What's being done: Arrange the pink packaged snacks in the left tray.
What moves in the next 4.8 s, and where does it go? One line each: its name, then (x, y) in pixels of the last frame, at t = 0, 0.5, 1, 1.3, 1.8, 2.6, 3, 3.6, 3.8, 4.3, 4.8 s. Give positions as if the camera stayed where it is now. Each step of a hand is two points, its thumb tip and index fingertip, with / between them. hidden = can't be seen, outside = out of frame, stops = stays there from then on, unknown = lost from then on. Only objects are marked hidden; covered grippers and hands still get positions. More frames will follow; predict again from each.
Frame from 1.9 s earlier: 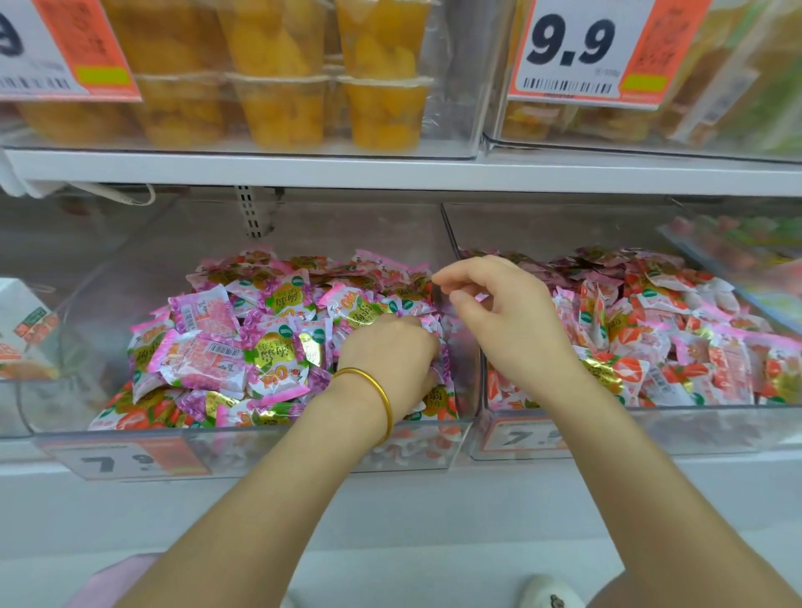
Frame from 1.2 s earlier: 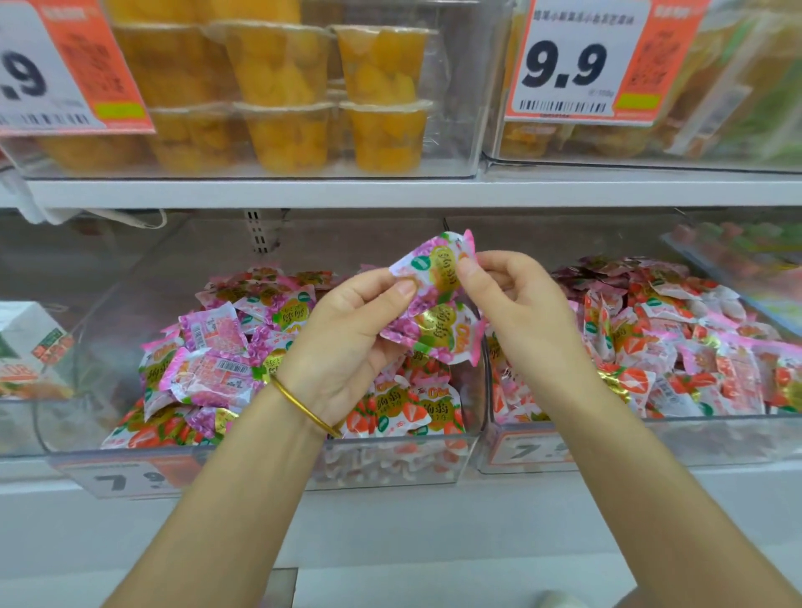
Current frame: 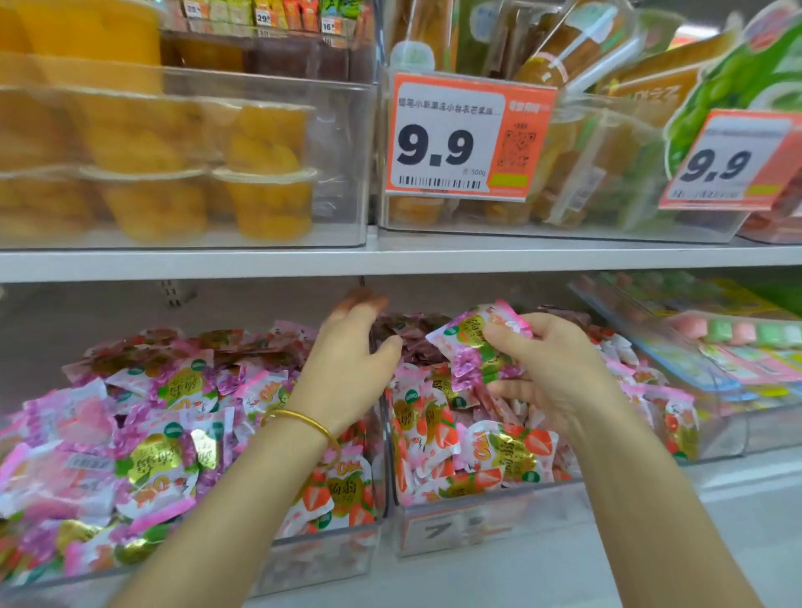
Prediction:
pink grape jelly packets: (480, 343) (527, 335) (506, 315) (516, 319) (478, 325) hidden hidden hidden hidden hidden hidden
pink grape jelly packet: hidden hidden hidden hidden hidden hidden (279, 411) (272, 371) (298, 337) (338, 335) (414, 364)
pink grape jelly packet: hidden hidden hidden hidden hidden hidden hidden hidden (263, 393) (278, 364) (370, 392)
left hand: (396, 330)/(387, 288) (443, 339)/(446, 322) (438, 337)/(439, 325) (436, 338)/(436, 334) (434, 333)/(436, 324) (409, 318)/(424, 296) (231, 389)/(258, 364) (246, 393)/(235, 357) (279, 408)/(242, 369) (281, 385)/(266, 363) (352, 375)/(368, 331)
right hand: (479, 322)/(486, 323) (543, 313)/(556, 316) (515, 303)/(509, 301) (533, 311)/(542, 303) (531, 321)/(503, 305) (502, 329)/(491, 329) (350, 380)/(301, 373) (280, 386)/(289, 366) (292, 350)/(313, 341) (310, 327)/(321, 339) (382, 355)/(379, 349)

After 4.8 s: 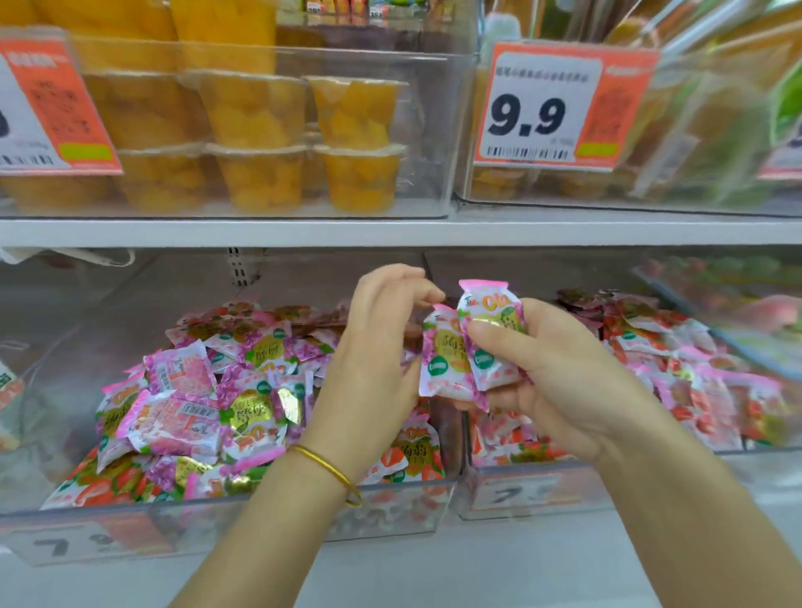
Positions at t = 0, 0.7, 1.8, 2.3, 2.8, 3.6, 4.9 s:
pink grape jelly packet: (491, 332) (501, 270) hidden hidden hidden hidden hidden
pink grape jelly packet: (447, 357) (476, 292) hidden hidden hidden hidden hidden
pink grape jelly packet: hidden hidden hidden (359, 372) (374, 375) (383, 325) (455, 315)
left hand: (432, 340)/(454, 295) (459, 320)/(450, 281) (401, 303)/(409, 286) (325, 400)/(330, 370) (386, 392)/(382, 336) (366, 307)/(377, 312) (392, 339)/(392, 331)
right hand: (462, 322)/(454, 319) (487, 271)/(485, 270) (514, 300)/(470, 278) (382, 346)/(353, 318) (408, 326)/(381, 296) (384, 316)/(372, 304) (449, 303)/(459, 286)

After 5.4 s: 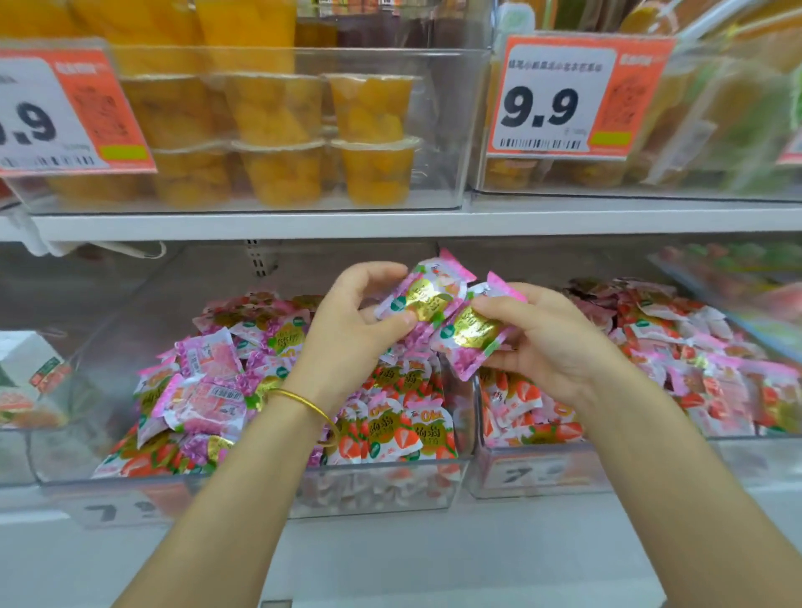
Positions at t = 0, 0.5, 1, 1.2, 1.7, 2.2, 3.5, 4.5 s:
pink grape jelly packet: (477, 326) (555, 347) (586, 314) (573, 296) (595, 303) hidden hidden hidden
pink grape jelly packet: (424, 296) (535, 307) (592, 300) (556, 286) hidden hidden hidden hidden
left hand: (414, 314)/(413, 276) (482, 308)/(484, 271) (492, 295)/(488, 271) (497, 300)/(498, 282) (494, 298)/(499, 287) (491, 288)/(498, 282) (387, 350)/(397, 346) (420, 324)/(444, 312)
right hand: (465, 305)/(466, 301) (542, 308)/(539, 312) (600, 300)/(609, 293) (561, 271)/(577, 263) (586, 291)/(586, 282) (567, 305)/(535, 286) (459, 351)/(439, 347) (524, 328)/(529, 314)

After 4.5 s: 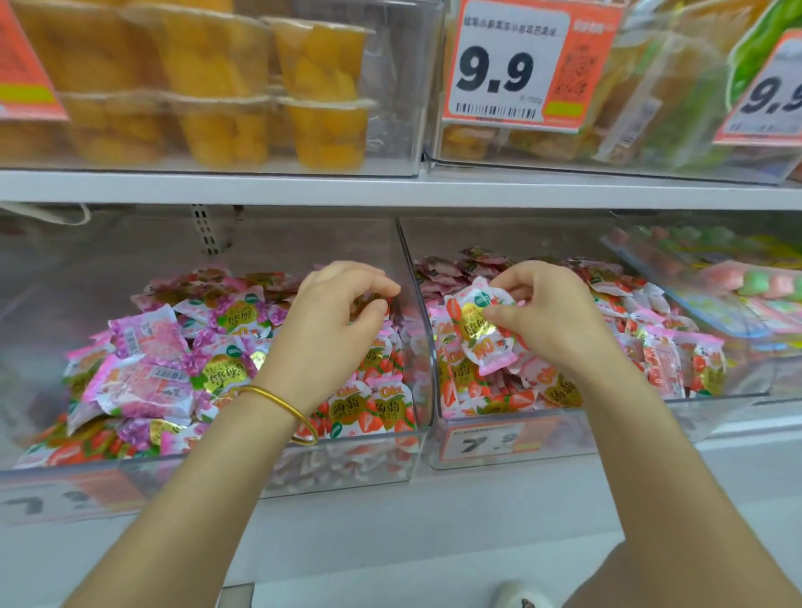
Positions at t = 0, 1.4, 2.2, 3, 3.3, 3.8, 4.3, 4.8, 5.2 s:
pink strawberry jelly packet: (482, 325) (392, 389) (391, 400) hidden hidden hidden hidden hidden hidden
bunch of pink grape jelly packets: hidden hidden hidden (267, 368) (255, 386) (286, 327) (303, 320) (443, 308) (577, 290)
pink grape jelly packet: hidden hidden hidden (223, 379) (194, 368) (203, 380) (234, 384) (365, 329) (518, 301)
left hand: (377, 298)/(401, 286) (348, 374)/(340, 346) (345, 376)/(344, 356) (243, 390)/(248, 311) (208, 365)/(211, 311) (232, 373)/(233, 360) (235, 366)/(228, 371) (384, 338)/(402, 289) (408, 283)/(427, 253)
right hand: (481, 302)/(486, 289) (369, 361)/(362, 336) (380, 369)/(374, 352) (237, 409)/(252, 322) (243, 406)/(241, 339) (296, 319)/(292, 300) (301, 296)/(290, 310) (421, 306)/(418, 279) (559, 276)/(566, 269)

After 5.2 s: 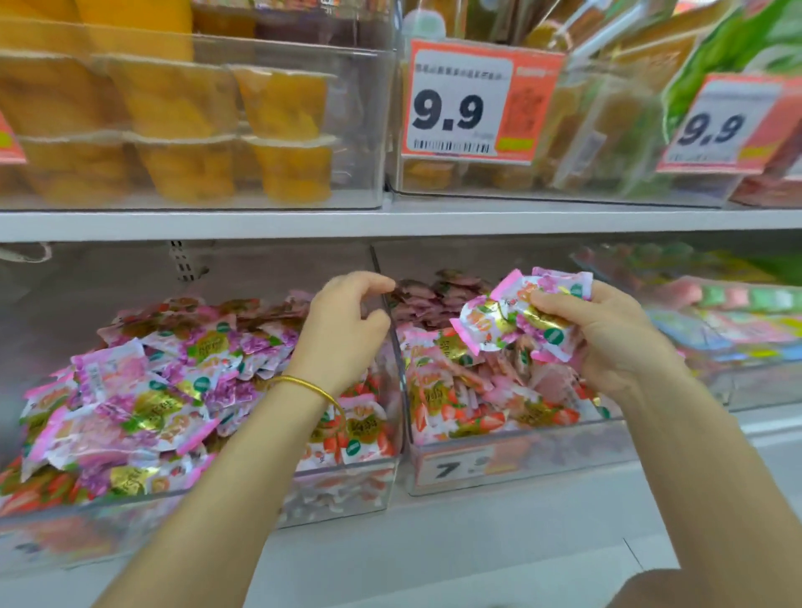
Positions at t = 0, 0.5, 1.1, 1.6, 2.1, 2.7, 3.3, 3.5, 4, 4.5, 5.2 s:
bunch of pink grape jelly packets: (541, 311) (469, 285) (441, 272) (451, 276) hidden hidden hidden hidden hidden hidden hidden
pink grape jelly packet: (486, 323) (435, 308) (424, 286) hidden hidden hidden hidden hidden hidden hidden hidden
pink strawberry jelly packet: hidden hidden hidden hidden hidden hidden hidden hidden (430, 377) (450, 273) (304, 296)
pink strawberry jelly packet: hidden hidden hidden hidden hidden (432, 398) (432, 398) (431, 404) (430, 404) (445, 315) (343, 336)
left hand: (379, 309)/(397, 279) (392, 305)/(394, 285) (391, 305)/(399, 291) (392, 305)/(399, 290) (391, 304)/(398, 289) (385, 306)/(395, 289) (381, 315)/(393, 298) (377, 319)/(388, 304) (366, 315)/(379, 301) (373, 317)/(383, 299) (325, 301)/(311, 260)
right hand: (524, 298)/(530, 291) (447, 272)/(472, 273) (434, 264)/(456, 257) (458, 261)/(465, 254) (438, 272)/(409, 258) (463, 290)/(429, 277) (422, 358)/(399, 339) (416, 385)/(415, 359) (412, 385)/(427, 367) (448, 297)/(449, 276) (339, 286)/(339, 289)

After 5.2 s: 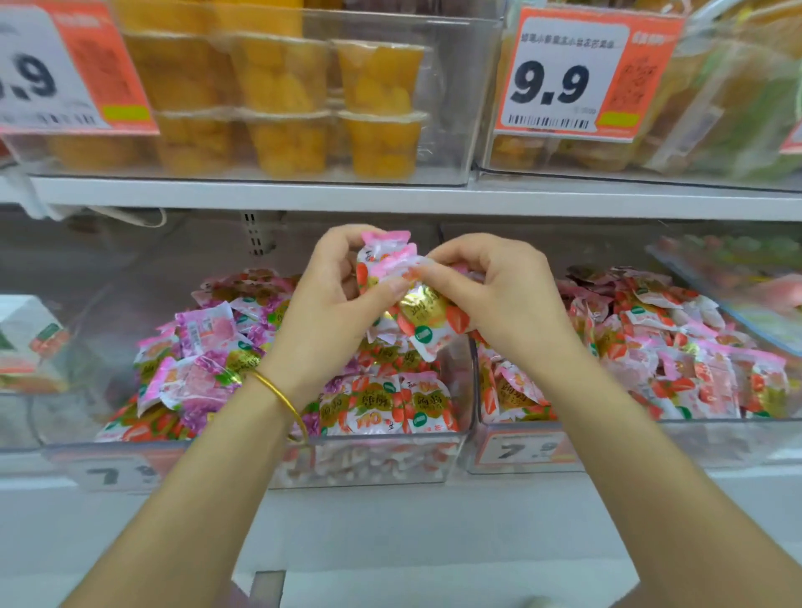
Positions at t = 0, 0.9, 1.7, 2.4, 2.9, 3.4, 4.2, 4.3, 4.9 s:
pink strawberry jelly packet: (386, 270) (416, 390) (386, 395) hidden hidden hidden (388, 398) stops
pink strawberry jelly packet: (424, 310) (448, 316) (432, 398) stops
pink strawberry jelly packets: hidden hidden hidden (525, 375) (539, 370) (512, 301) (363, 296) (375, 305) (389, 279)
left hand: (407, 275)/(395, 235) (434, 372)/(390, 364) (412, 350)/(409, 336) (440, 327)/(448, 305) (444, 312)/(467, 295) (480, 289)/(484, 264) (378, 301)/(349, 287) (382, 306)/(346, 281) (412, 301)/(409, 287)
right hand: (420, 262)/(419, 265) (435, 284)/(421, 257) (410, 366)/(403, 345) (515, 375)/(504, 338) (521, 373)/(517, 346) (519, 277)/(512, 255) (464, 253)/(465, 240) (482, 256)/(481, 245) (494, 279)/(490, 265)

